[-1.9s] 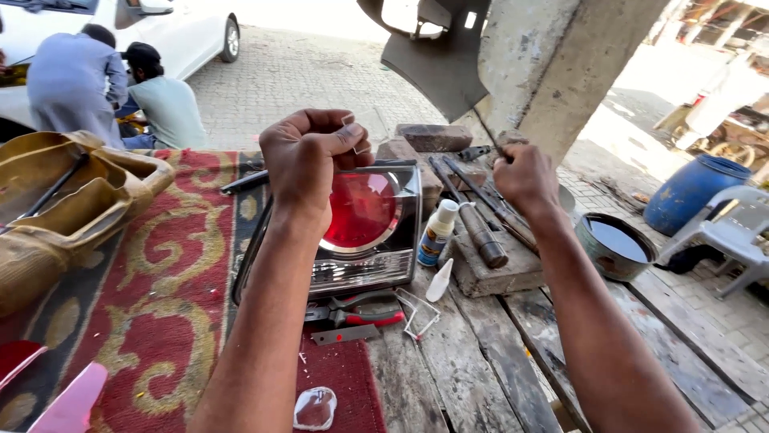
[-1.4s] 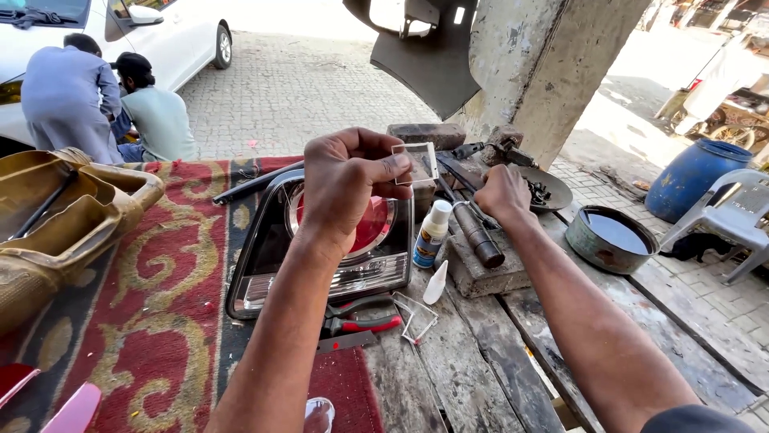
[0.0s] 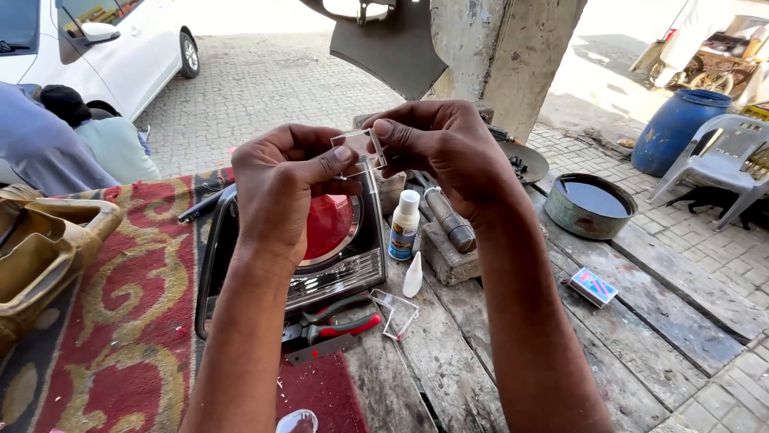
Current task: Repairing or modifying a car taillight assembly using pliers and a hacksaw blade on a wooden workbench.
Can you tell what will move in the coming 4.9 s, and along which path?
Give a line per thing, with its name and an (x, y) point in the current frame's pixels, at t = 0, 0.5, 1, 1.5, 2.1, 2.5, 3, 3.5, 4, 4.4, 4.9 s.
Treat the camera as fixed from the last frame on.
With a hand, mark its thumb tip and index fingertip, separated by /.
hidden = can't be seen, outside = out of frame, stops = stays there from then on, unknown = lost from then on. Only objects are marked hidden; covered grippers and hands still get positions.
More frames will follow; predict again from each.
small clear plastic piece: (359, 152) (350, 149) (345, 150) (346, 151) (349, 149) (349, 150) (344, 149) stops
black hacksaw blade: hidden hidden hidden hidden hidden (441, 177) (441, 177) (438, 173) (439, 171) (445, 160) (437, 168)
left hand: (353, 149)/(345, 139) (348, 145)/(338, 137) (342, 145)/(331, 134) (342, 150)/(333, 135) (344, 148)/(333, 136) (341, 146)/(331, 135) (337, 145)/(328, 133) stops
right hand: (374, 129)/(362, 124) (370, 141)/(365, 136) (363, 145)/(359, 143) (360, 143)/(364, 153) (382, 130)/(370, 133) (451, 78)/(432, 86) (439, 160)/(441, 172) (458, 197)/(462, 206) (460, 190)/(466, 194) (472, 171)/(470, 175) (455, 189)/(458, 177)

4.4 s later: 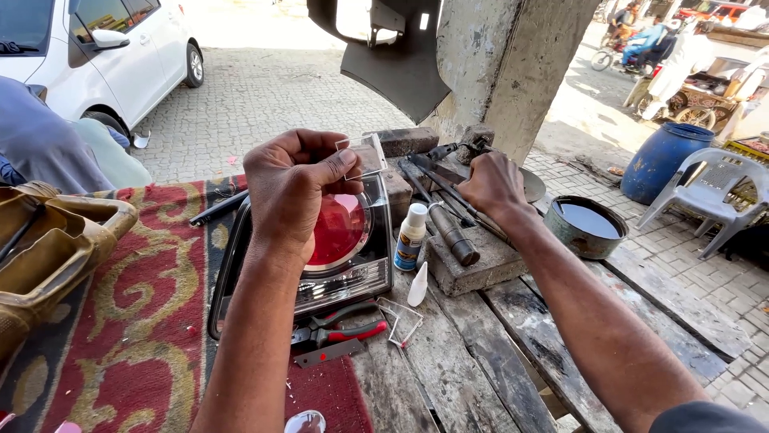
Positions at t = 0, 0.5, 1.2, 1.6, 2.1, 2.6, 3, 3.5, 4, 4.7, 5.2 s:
small clear plastic piece: (363, 158) (362, 160) (359, 159) (359, 158) (358, 159) (365, 159) (381, 163) (332, 148) (326, 144) (335, 138) (334, 140)
black hacksaw blade: (449, 176) (440, 183) (445, 182) (446, 181) (446, 181) (448, 182) (455, 137) (393, 168) (372, 168) (387, 168) (391, 170)
left hand: (355, 154)/(346, 143) (356, 155)/(346, 145) (354, 154)/(345, 144) (354, 153)/(342, 142) (353, 153)/(344, 143) (360, 154)/(349, 147) (376, 161)/(368, 154) (326, 147)/(320, 141) (317, 142)/(311, 136) (330, 136)/(320, 130) (330, 134)/(319, 129)
right hand: (473, 188)/(470, 192) (456, 204)/(459, 193) (467, 198)/(462, 199) (465, 199)/(464, 202) (457, 201)/(464, 202) (460, 201)/(465, 204) (483, 181)/(470, 179) (460, 224)/(445, 188) (445, 223)/(428, 186) (460, 228)/(442, 191) (465, 232)/(447, 196)

